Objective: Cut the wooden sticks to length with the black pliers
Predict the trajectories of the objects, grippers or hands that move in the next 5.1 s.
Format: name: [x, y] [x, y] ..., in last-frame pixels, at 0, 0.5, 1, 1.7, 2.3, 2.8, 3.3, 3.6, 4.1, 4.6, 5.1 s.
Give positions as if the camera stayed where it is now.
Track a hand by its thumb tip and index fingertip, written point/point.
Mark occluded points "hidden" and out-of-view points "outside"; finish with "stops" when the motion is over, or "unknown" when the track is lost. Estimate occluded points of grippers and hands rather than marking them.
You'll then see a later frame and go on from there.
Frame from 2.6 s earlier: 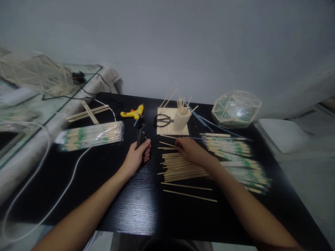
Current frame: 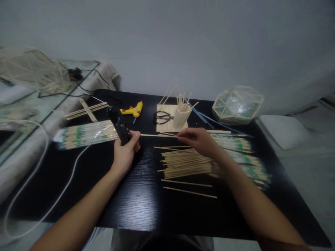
black pliers: [120, 126] [121, 126] [123, 126] [127, 126] [129, 127] [129, 126] [144, 137] [153, 143] [156, 145] [159, 147] [158, 148]
thin wooden stick: [160, 135] [177, 136] [176, 136] [174, 138] [174, 138] [167, 139] [179, 139] [170, 142] [170, 140] [172, 143] [171, 144]
thin wooden stick: [161, 136] [177, 133] [177, 137] stops
right hand: [178, 139]/[177, 138] [189, 132]/[188, 133] [187, 137]/[186, 137] [185, 140]/[183, 142] [185, 140]/[185, 141] [184, 140]/[187, 137] [178, 138]/[178, 141] [169, 146]/[163, 137] [170, 145]/[164, 144] [168, 147]/[169, 146] [167, 147]/[170, 151]

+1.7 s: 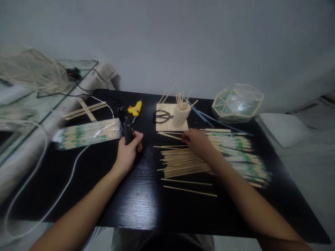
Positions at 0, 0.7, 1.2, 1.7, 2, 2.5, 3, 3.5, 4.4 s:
black pliers: [126, 125] [128, 126] [128, 126] [144, 136] [153, 142] [155, 144] [158, 146] stops
thin wooden stick: [174, 137] [173, 137] [166, 138] [178, 138] [169, 141] [169, 139] [172, 142] stops
right hand: [184, 139]/[183, 141] [185, 139]/[184, 140] [183, 139]/[186, 136] [177, 137]/[177, 140] [168, 145]/[162, 136] [169, 144]/[164, 143] [167, 146]/[168, 145] [166, 146]/[169, 150] [165, 146]/[169, 151]

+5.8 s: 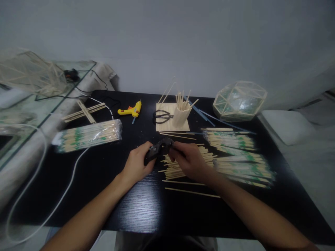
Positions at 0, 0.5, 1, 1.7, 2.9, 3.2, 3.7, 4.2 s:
right hand: [169, 150]/[174, 162] [166, 154]/[173, 166] [168, 151]/[169, 162] [169, 148]/[167, 152] [168, 146]/[173, 158] [168, 144]/[174, 157] [168, 143]/[172, 155] [168, 143]/[169, 152]

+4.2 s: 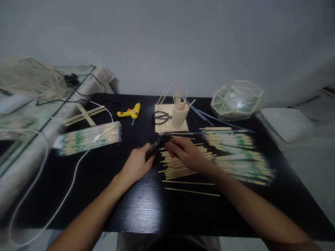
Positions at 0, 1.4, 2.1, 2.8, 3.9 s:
black pliers: [157, 146] [156, 152] [155, 143] [152, 143] [149, 144]
thin wooden stick: [167, 143] [177, 180] [164, 166] [158, 162] [159, 160]
left hand: [154, 153]/[152, 156] [157, 152]/[155, 170] [166, 156]/[160, 162] [165, 156]/[160, 160] [164, 161]/[158, 163]
right hand: [166, 143]/[168, 152] [161, 153]/[161, 158] [172, 137]/[163, 141] [235, 110]/[237, 111] [171, 138]/[176, 131]

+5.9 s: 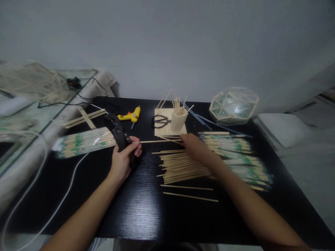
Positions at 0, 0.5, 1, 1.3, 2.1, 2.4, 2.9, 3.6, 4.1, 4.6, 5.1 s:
black pliers: [118, 133] [119, 134] [115, 136] [119, 138] [124, 139] [123, 140] [124, 140] [126, 145] [134, 145] stops
thin wooden stick: [161, 142] [158, 154] [149, 152] [145, 146] [148, 147] [148, 149] [148, 148] [148, 151] [147, 148] stops
thin wooden stick: [173, 140] [158, 151] [148, 149] [144, 144] [147, 145] [147, 147] [147, 147] [149, 152] stops
left hand: [141, 141]/[138, 140] [143, 143]/[140, 145] [142, 143]/[138, 142] [145, 146]/[142, 142] [148, 146]/[145, 144] [148, 148]/[145, 145] [146, 147]/[144, 143] [119, 157]/[116, 142] [123, 157]/[121, 145] [124, 157]/[119, 149] [109, 159]/[116, 151]
right hand: [183, 143]/[180, 143] [167, 156]/[164, 158] [157, 168]/[156, 168] [148, 158]/[149, 159] [149, 157]/[147, 159] [149, 155]/[145, 157] [148, 155]/[146, 158] stops

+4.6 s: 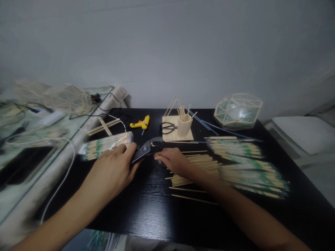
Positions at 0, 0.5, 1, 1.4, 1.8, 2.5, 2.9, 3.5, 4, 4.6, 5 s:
black pliers: [146, 149] [145, 148] [141, 141] [169, 154] [165, 154] [161, 149] [161, 150] [161, 150] [161, 150] [162, 149] [159, 148]
thin wooden stick: [156, 151] [156, 151] [162, 144] [192, 166] [178, 155] [167, 145] [167, 147] [166, 149] [167, 148] [168, 146] [166, 145]
thin wooden stick: [158, 157] [158, 157] [179, 142] [177, 146] hidden hidden hidden hidden hidden hidden hidden
left hand: [136, 159]/[133, 152] [125, 160]/[130, 153] [143, 148]/[139, 147] [173, 158]/[166, 163] [169, 160]/[162, 162] [164, 155]/[160, 158] [163, 156]/[160, 157] [163, 158]/[161, 156] [164, 156]/[162, 158] [164, 156]/[161, 158] [162, 155]/[160, 155]
right hand: [155, 158]/[153, 159] [155, 158]/[153, 160] [175, 145]/[177, 147] [181, 148]/[181, 148] [177, 146]/[178, 151] [169, 146]/[168, 148] [169, 147]/[169, 152] [166, 149]/[173, 158] [167, 147]/[169, 153] [169, 151]/[170, 150] [168, 148]/[165, 149]

